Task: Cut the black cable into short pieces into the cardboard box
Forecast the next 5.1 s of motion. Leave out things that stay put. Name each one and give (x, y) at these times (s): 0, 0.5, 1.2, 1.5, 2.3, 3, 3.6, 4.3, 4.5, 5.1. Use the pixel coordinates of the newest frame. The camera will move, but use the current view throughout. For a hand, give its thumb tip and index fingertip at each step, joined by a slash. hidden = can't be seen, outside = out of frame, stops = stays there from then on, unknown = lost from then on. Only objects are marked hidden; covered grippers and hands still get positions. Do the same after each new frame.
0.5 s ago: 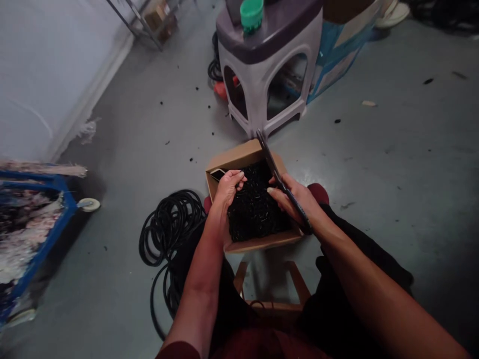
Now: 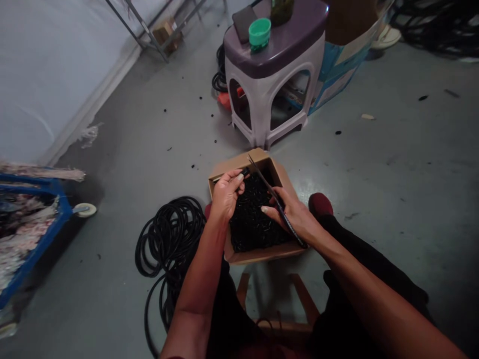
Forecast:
large black-handled scissors: (275, 198) (264, 206) (268, 207) (268, 207) (267, 209) (269, 211) (268, 210) (270, 210) (274, 204) (277, 197)
short black cable pieces: (245, 173) (235, 176) (248, 180) (249, 181) (246, 182) (247, 183) (246, 183) (248, 186) (251, 193) (253, 188)
left hand: (243, 176)/(242, 174) (234, 180)/(232, 177) (248, 184)/(245, 180) (248, 184)/(245, 181) (245, 185)/(244, 182) (246, 185)/(245, 183) (244, 185)/(244, 184) (248, 189)/(246, 185) (253, 196)/(253, 187) (251, 181)/(253, 184)
right hand: (263, 209)/(266, 195) (253, 216)/(257, 201) (255, 218)/(259, 202) (254, 217)/(258, 201) (254, 219)/(256, 203) (260, 213)/(259, 210) (261, 213)/(262, 213) (262, 213)/(265, 215) (264, 207)/(267, 209) (268, 201)/(271, 204)

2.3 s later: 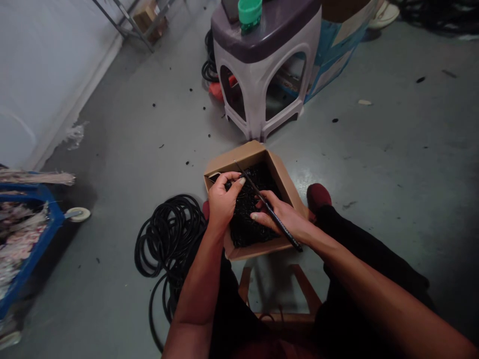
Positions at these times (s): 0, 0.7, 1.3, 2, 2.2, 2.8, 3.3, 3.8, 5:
large black-handled scissors: (266, 204) (268, 206) (267, 205) (269, 205) (273, 199) (277, 191) (272, 194) (264, 200) (266, 202)
short black cable pieces: (242, 177) (243, 178) (242, 177) (244, 181) (248, 188) (250, 182) (242, 180) (238, 172) (244, 175)
left hand: (241, 180)/(240, 176) (243, 180)/(241, 178) (241, 180)/(240, 179) (244, 184)/(242, 180) (250, 192)/(250, 181) (248, 175)/(250, 178) (242, 176)/(243, 166) (237, 172)/(236, 173) (244, 177)/(241, 175)
right hand: (253, 216)/(254, 198) (259, 209)/(258, 206) (260, 208)/(261, 208) (260, 208)/(264, 210) (263, 202)/(266, 204) (266, 196)/(270, 199) (258, 202)/(262, 191) (253, 209)/(259, 197) (257, 205)/(260, 202)

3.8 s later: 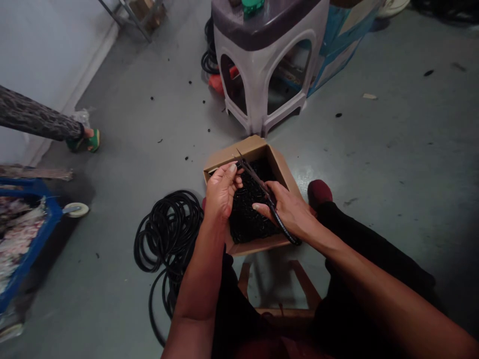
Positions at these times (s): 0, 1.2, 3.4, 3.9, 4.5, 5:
large black-handled scissors: (266, 194) (269, 197) (266, 221) (274, 226) (278, 225) (276, 222)
right hand: (255, 204)/(261, 192) (259, 200)/(262, 197) (266, 227)/(272, 224) (279, 231)/(283, 232) (279, 234)/(282, 234) (280, 228)/(277, 225)

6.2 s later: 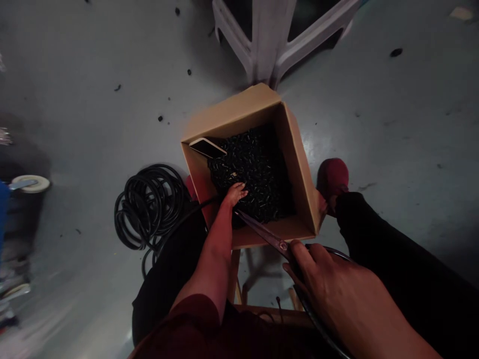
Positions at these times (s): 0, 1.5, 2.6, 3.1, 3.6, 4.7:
large black-handled scissors: (287, 250) (303, 257) (303, 256) (305, 254) (305, 251) (334, 242)
short black cable pieces: hidden hidden hidden hidden (264, 159) (242, 171)
right hand: (305, 264)/(300, 258) (328, 274)/(310, 255) (317, 278)/(306, 262) (315, 274)/(308, 257) (318, 271)/(311, 258) (294, 277)/(305, 207)

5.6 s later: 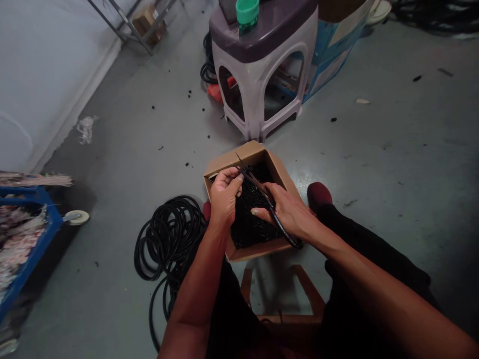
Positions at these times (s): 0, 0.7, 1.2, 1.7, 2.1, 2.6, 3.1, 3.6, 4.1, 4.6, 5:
short black cable pieces: (242, 173) (246, 176) (246, 180) (245, 181) (246, 181) (249, 182) (249, 181) (247, 181) (247, 184) (246, 185) (242, 188)
left hand: (244, 176)/(238, 172) (248, 178)/(243, 175) (249, 182)/(242, 179) (247, 182)/(241, 180) (248, 183)/(241, 181) (249, 185)/(245, 180) (251, 184)/(246, 180) (249, 186)/(243, 182) (247, 186)/(243, 182) (250, 187)/(250, 181) (245, 177)/(244, 177)
right hand: (253, 210)/(259, 191) (254, 207)/(258, 194) (264, 208)/(262, 204) (265, 209)/(263, 206) (264, 211)/(263, 208) (258, 209)/(259, 200) (262, 207)/(263, 203) (264, 209)/(263, 205) (265, 209)/(265, 206) (268, 203)/(269, 201) (268, 202)/(269, 199)

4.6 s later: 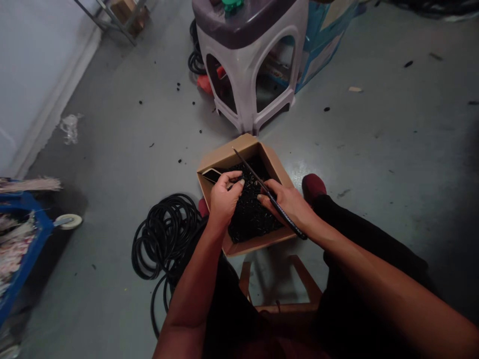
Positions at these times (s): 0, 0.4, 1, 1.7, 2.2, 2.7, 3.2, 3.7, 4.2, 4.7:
short black cable pieces: (237, 179) (233, 183) (233, 185) (234, 181) (233, 168) stops
left hand: (242, 182)/(241, 175) (236, 172)/(235, 171) (222, 169)/(237, 171) (232, 166)/(236, 168) (234, 168)/(229, 167) (237, 171)/(230, 168) stops
right hand: (261, 197)/(262, 194) (261, 196)/(261, 193) (260, 196)/(261, 193) (259, 195)/(260, 190) (252, 198)/(256, 186) (251, 201)/(254, 187) (250, 202)/(254, 188) (251, 200)/(252, 193) (256, 201)/(254, 198) (256, 202)/(254, 199)

